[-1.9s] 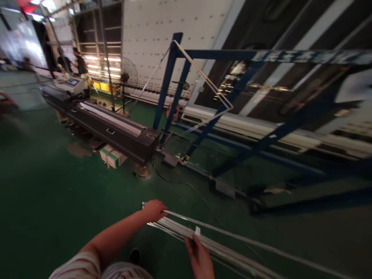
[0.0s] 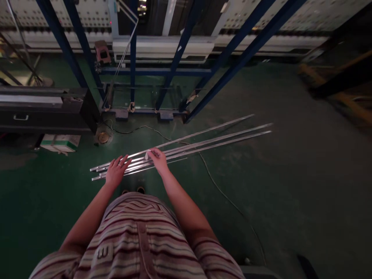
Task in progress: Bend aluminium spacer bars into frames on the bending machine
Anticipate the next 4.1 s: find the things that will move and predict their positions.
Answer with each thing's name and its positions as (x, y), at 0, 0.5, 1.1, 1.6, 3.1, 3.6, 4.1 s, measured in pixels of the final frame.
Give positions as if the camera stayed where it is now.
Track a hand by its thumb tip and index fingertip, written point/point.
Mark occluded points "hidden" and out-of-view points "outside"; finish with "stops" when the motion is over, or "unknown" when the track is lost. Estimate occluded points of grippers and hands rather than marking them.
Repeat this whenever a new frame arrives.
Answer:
bundle of long aluminium spacer frames: (176, 150) (184, 149) (196, 142) (116, 111) (111, 120) stops
small white label: (147, 156) (226, 166) (166, 132) (124, 108) hidden outside outside
left hand: (122, 169)/(132, 160) (130, 165)/(132, 158) (135, 156)/(137, 151) (50, 125)/(55, 121) (18, 125)/(21, 124) outside outside
right hand: (148, 152)/(147, 153) (211, 165)/(223, 167) (223, 133)/(218, 132) (123, 105)/(119, 102) unknown

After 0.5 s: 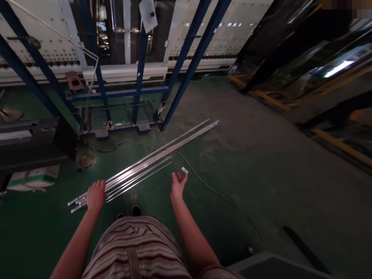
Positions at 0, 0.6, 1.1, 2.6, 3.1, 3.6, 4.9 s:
bundle of long aluminium spacer frames: (150, 163) (159, 155) (84, 140) (92, 143) stops
small white label: (185, 170) (132, 151) (91, 136) hidden outside outside outside
left hand: (103, 190)/(105, 182) (107, 180)/(109, 173) (12, 166)/(19, 160) outside outside outside outside
right hand: (173, 173)/(185, 171) (177, 143)/(174, 143) (90, 134)/(85, 132) unknown

